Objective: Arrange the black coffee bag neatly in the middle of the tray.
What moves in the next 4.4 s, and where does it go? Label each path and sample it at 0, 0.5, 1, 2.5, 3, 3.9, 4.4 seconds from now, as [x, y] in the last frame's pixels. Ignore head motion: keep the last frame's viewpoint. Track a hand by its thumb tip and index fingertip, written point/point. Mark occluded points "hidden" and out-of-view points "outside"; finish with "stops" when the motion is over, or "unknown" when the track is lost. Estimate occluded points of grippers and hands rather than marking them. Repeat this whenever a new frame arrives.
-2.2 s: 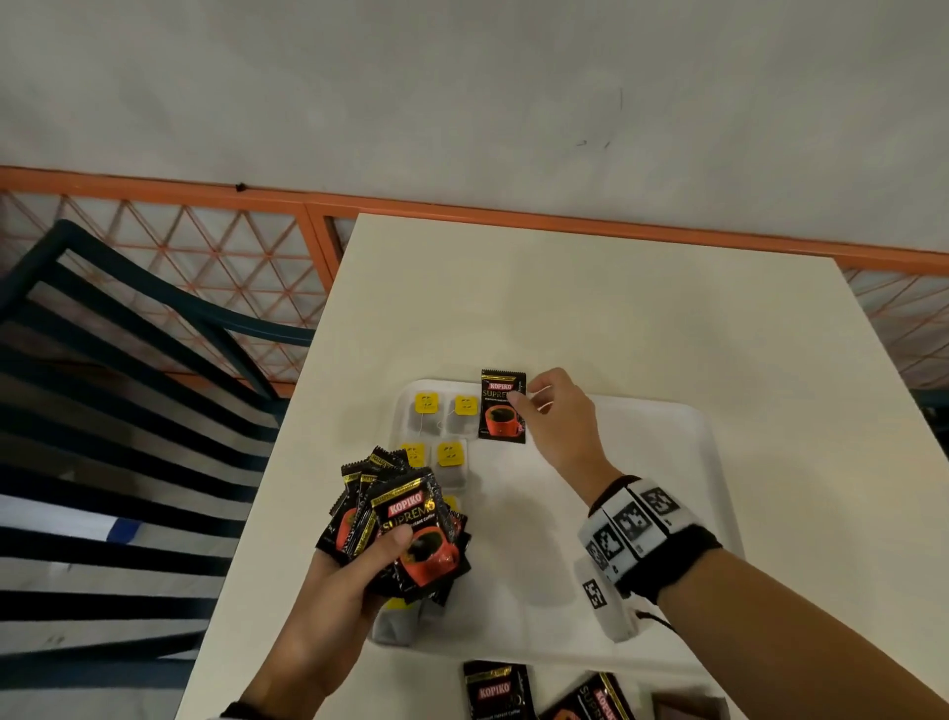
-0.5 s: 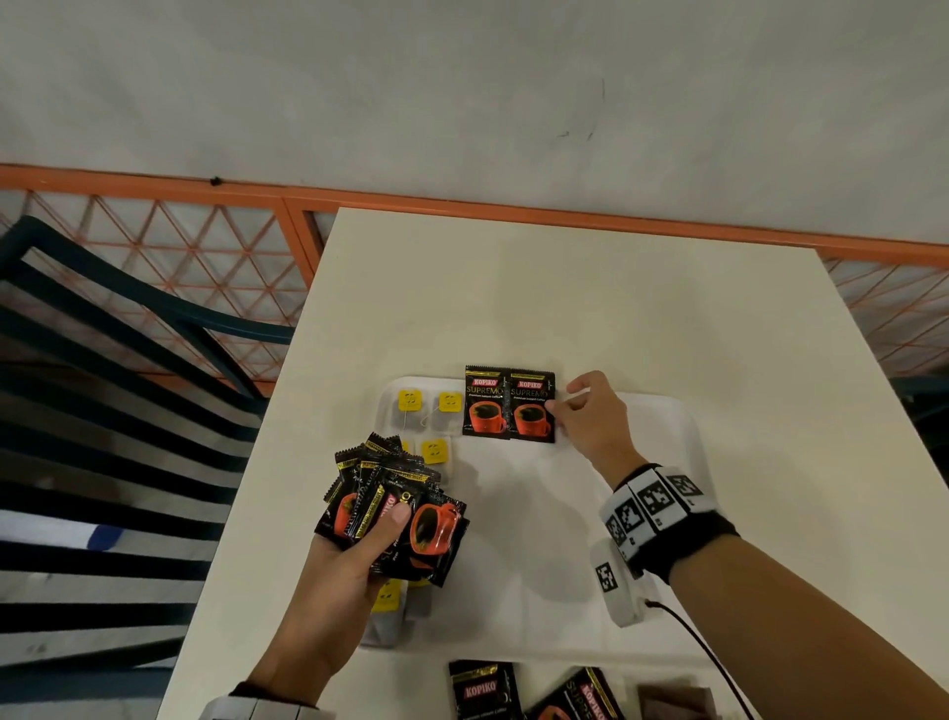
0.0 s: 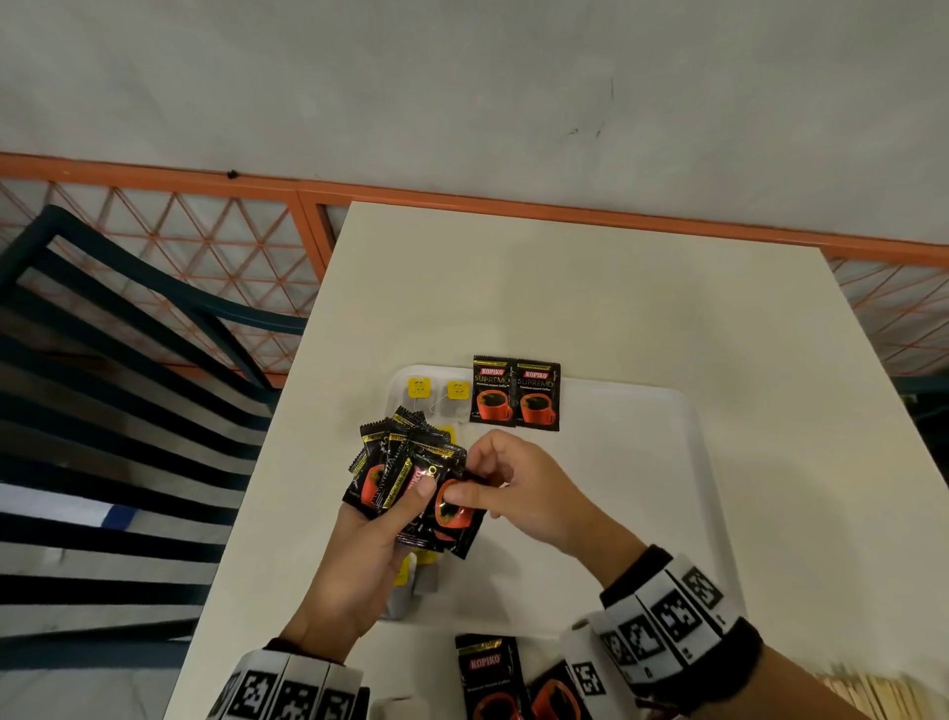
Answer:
bunch of black coffee sachets: [403, 482] [396, 491] [367, 482] [378, 469] [384, 467] [369, 483] [391, 474]
black coffee sachet: [442, 497] [446, 513] [472, 450] [489, 406] stops
black coffee sachet: hidden hidden [398, 517] [419, 505] [449, 525] [534, 411] [537, 404]
black coffee sachet: hidden hidden hidden hidden hidden [410, 508] [435, 506]
left hand: [440, 486]/[427, 448] [430, 512]/[415, 460] [392, 517]/[384, 448] [403, 479]/[393, 438] [420, 485]/[413, 442] [376, 472]/[373, 441] [407, 469]/[402, 438]
right hand: [444, 491]/[464, 471] [467, 491]/[465, 492] [494, 466]/[493, 468] [445, 506]/[449, 494] [474, 500]/[453, 475] [548, 425]/[559, 424] [491, 437]/[493, 455]

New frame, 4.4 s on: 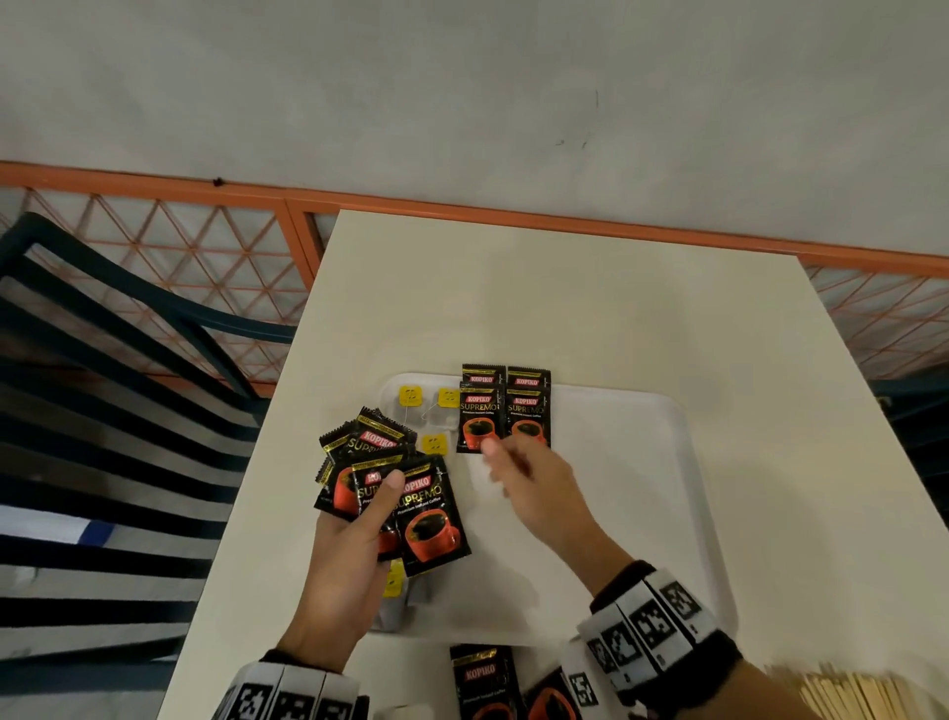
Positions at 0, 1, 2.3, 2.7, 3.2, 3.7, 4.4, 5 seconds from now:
bunch of black coffee sachets: [383, 484] [341, 495] [372, 489] [371, 493] [405, 497] [402, 552] [366, 557] [373, 554]
black coffee sachet: [429, 515] [478, 441] stops
black coffee sachet: hidden [351, 520] [535, 468] [525, 450] stops
black coffee sachet: hidden hidden [366, 494] [370, 495] [405, 501] [464, 570] [473, 501] [471, 480]
left hand: [399, 479]/[394, 447] [366, 492]/[353, 456] [384, 493]/[374, 455] [385, 500]/[376, 463] [419, 503]/[419, 471] [420, 544]/[433, 505] [389, 556]/[378, 501] [382, 546]/[387, 507]
right hand: [483, 445]/[485, 463] [490, 442]/[506, 435] [546, 477]/[541, 473] [537, 451]/[559, 442] [468, 470]/[470, 469] [474, 514]/[460, 488] [487, 493]/[494, 482] [487, 461]/[505, 455]

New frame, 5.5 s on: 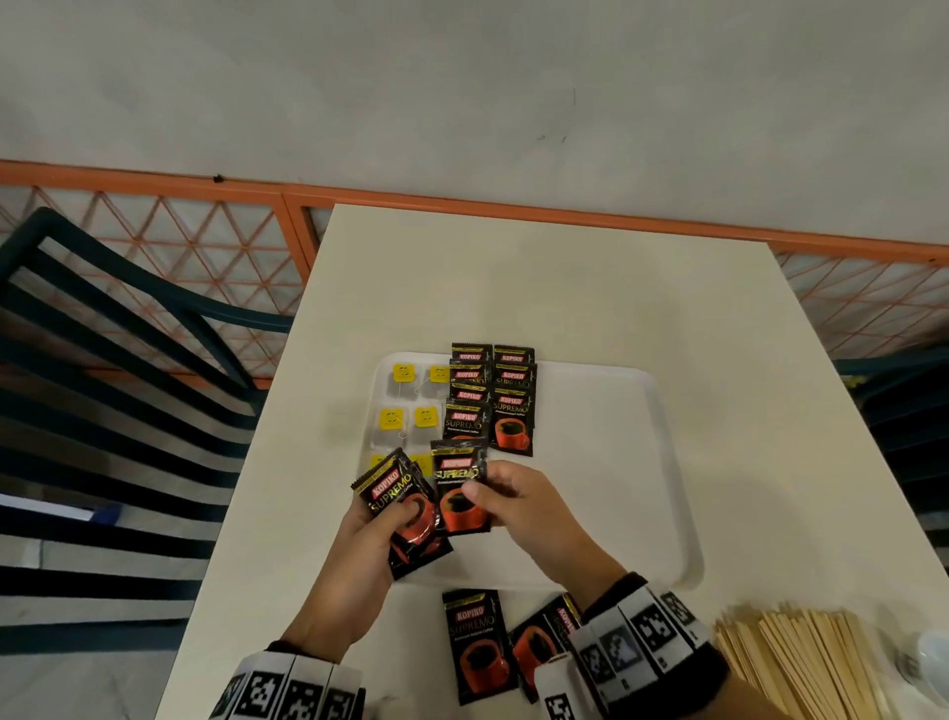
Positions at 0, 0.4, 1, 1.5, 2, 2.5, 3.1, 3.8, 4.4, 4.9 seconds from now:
bunch of black coffee sachets: [399, 509] [428, 517] [435, 510] hidden hidden hidden hidden hidden hidden hidden
black coffee sachet: [461, 488] [513, 445] [509, 441] [511, 427] stops
black coffee sachet: [400, 502] [428, 512] [440, 499] [456, 482] [461, 461] [459, 445] stops
black coffee sachet: hidden hidden hidden [390, 528] [392, 531] [472, 504] [511, 456] stops
black coffee sachet: [479, 644] [479, 644] [479, 644] [479, 644] [479, 644] [479, 644] [480, 642] [471, 648] [448, 652] outside
black coffee sachet: [543, 643] [543, 643] [543, 643] [543, 643] [543, 643] [543, 643] [543, 643] [579, 662] hidden hidden
left hand: [417, 501]/[421, 466] [440, 518]/[437, 480] [447, 508]/[436, 472] [394, 510]/[400, 484] [391, 521]/[392, 494] [451, 524]/[448, 505] [458, 627]/[454, 619] [569, 659]/[547, 608] outside outside/[364, 697]
right hand: [465, 482]/[456, 484] [518, 433]/[536, 428] [515, 423]/[526, 421] [466, 485]/[473, 480] [471, 464]/[490, 455] [481, 497]/[487, 495] [531, 445]/[548, 448] [601, 625]/[606, 627] [441, 681]/[435, 595] outside/[446, 668]

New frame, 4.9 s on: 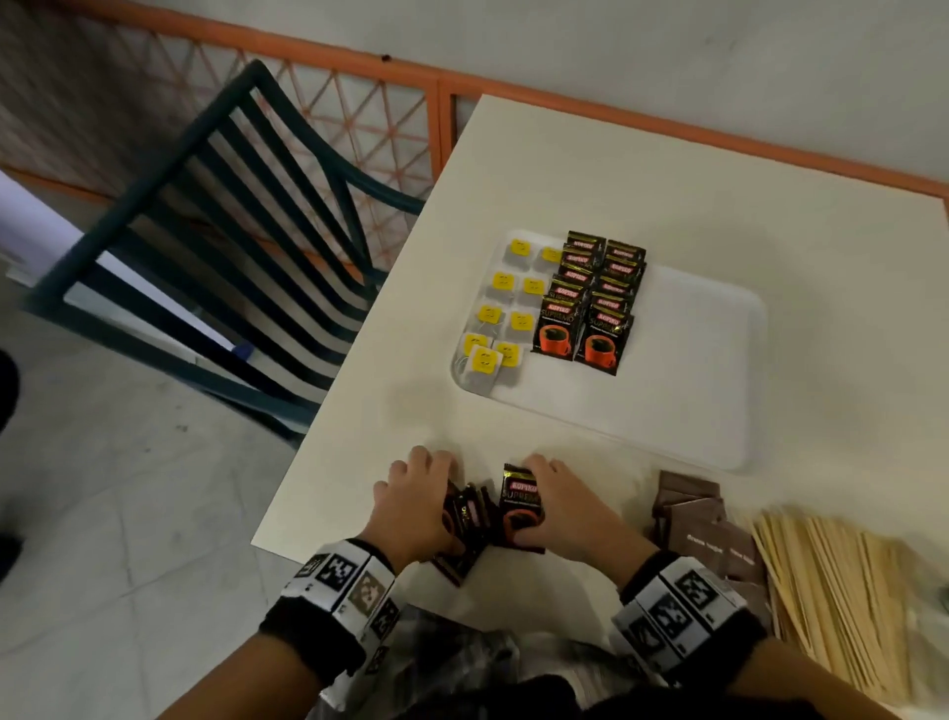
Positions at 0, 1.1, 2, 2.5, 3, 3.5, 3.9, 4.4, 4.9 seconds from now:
black coffee sachet: [522, 508] hidden [554, 345] [559, 329] stops
black coffee sachet: hidden [535, 386] [471, 346] [513, 338] [491, 336] [562, 390] [538, 356] [511, 356] [556, 363]
black coffee sachet: [461, 517] [486, 382] [427, 352] [465, 348] [449, 350] [514, 382] [491, 360] [468, 367] [505, 367]
black coffee sachet: [467, 546] [528, 422] [471, 383] [526, 369] [605, 354] [586, 392] [571, 361] [599, 353] [602, 340]
left hand: [464, 545]/[449, 468] [533, 388]/[522, 378] [471, 347]/[459, 342] [491, 341]/[502, 332] [476, 342]/[485, 332] [538, 381]/[548, 368] [516, 355]/[526, 345] [493, 360]/[502, 349] [529, 361]/[531, 345]
right hand: [508, 533]/[515, 470] [551, 414]/[544, 405] [571, 343]/[590, 331] [523, 364]/[518, 349] [610, 375]/[614, 367] [573, 362]/[586, 330] [581, 365]/[585, 357] [616, 348]/[624, 344] [571, 354]/[567, 362]

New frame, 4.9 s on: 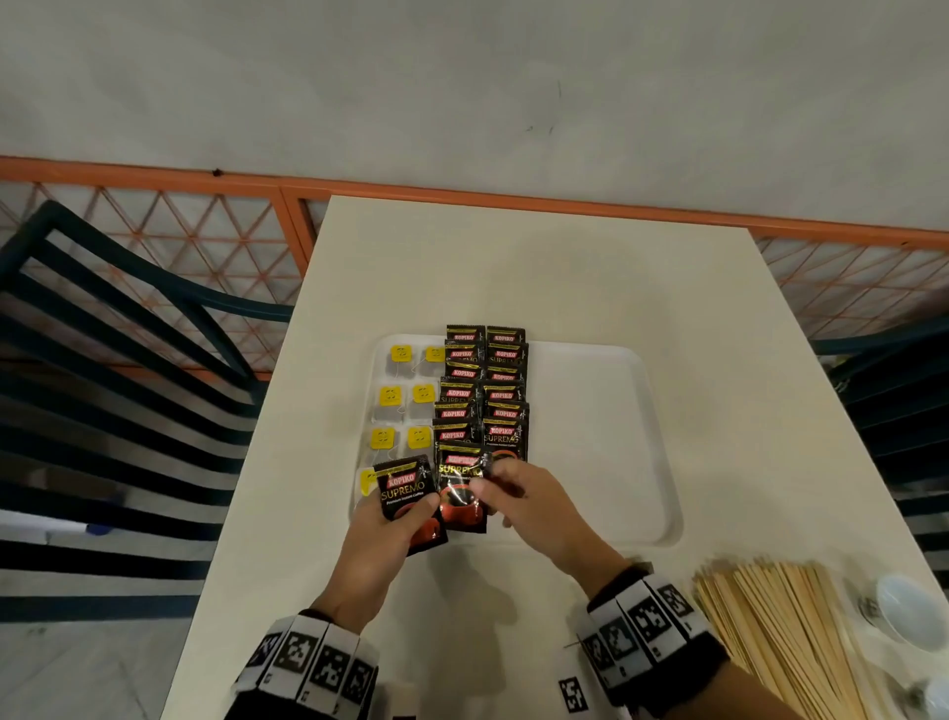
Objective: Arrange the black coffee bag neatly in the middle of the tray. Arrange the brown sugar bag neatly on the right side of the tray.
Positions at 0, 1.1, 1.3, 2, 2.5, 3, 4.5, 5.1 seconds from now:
black coffee sachet: [461, 488] [509, 492] stops
black coffee sachet: [409, 503] [460, 489] stops
bunch of brown sugar packets: hidden hidden hidden [650, 646] [670, 651] [637, 618] [469, 636] [466, 630]
pile of brown sugar packets: [640, 610] [640, 610] [640, 610] [640, 610] outside [631, 714] outside outside
left hand: [432, 495]/[431, 473] [460, 493]/[439, 446] [458, 498]/[442, 458] [610, 715]/[601, 605] [662, 667]/[632, 550] [621, 616]/[619, 574] [479, 619]/[491, 592] [477, 615]/[483, 574]
right hand: [474, 478]/[472, 484] [514, 493]/[536, 471] [524, 490]/[547, 471] outside/[700, 686] outside/[695, 665] [652, 696]/[668, 622] [540, 701]/[517, 568] [552, 652]/[540, 569]

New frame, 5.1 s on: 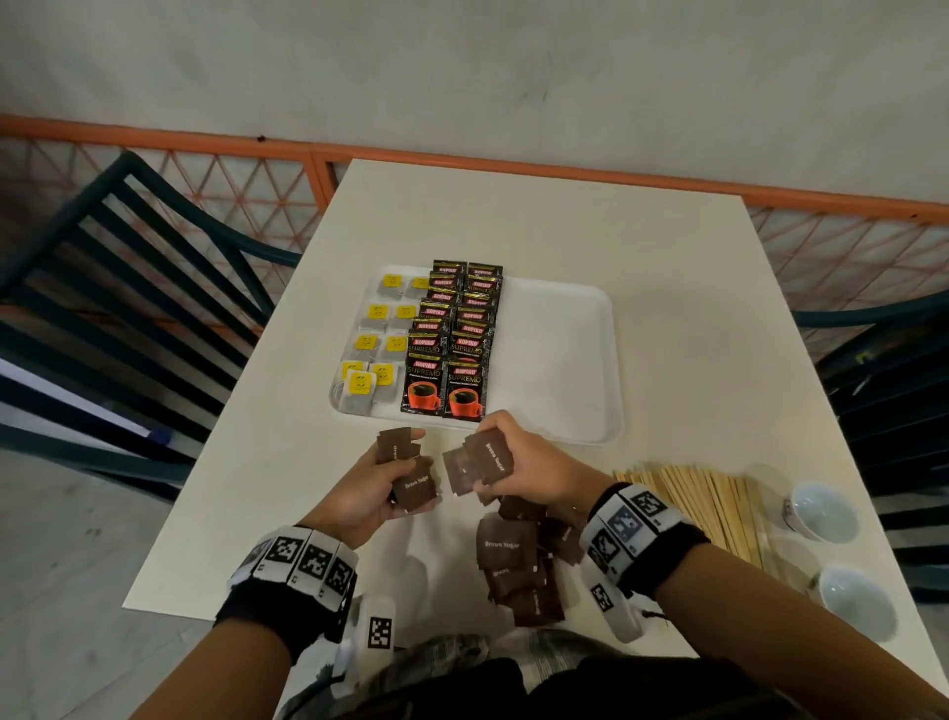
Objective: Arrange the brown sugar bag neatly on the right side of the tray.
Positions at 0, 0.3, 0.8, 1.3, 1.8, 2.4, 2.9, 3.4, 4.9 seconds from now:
bunch of brown sugar packets: [405, 469] [450, 430] [441, 422] [455, 428] [442, 424] [363, 396] [364, 370] [362, 343] [382, 289]
brown sugar packet: hidden hidden hidden hidden [484, 432] [439, 382] [490, 330] [521, 271] [506, 247]
brown sugar packet: hidden hidden hidden hidden hidden [391, 435] [390, 404] [386, 377] [477, 296]
left hand: [416, 462]/[428, 436] [428, 397]/[467, 419] [468, 421]/[490, 419] [495, 437]/[508, 425] [468, 430]/[484, 409] [396, 406]/[405, 385] [394, 387]/[402, 363] [387, 367]/[385, 341] [408, 302]/[410, 277]
right hand: [476, 497]/[475, 435] [445, 428]/[462, 373] [420, 455]/[441, 366] [479, 362]/[472, 327] [483, 410]/[487, 411] [471, 394]/[459, 375] [515, 347]/[516, 345] [538, 286]/[539, 281] [483, 292]/[467, 292]

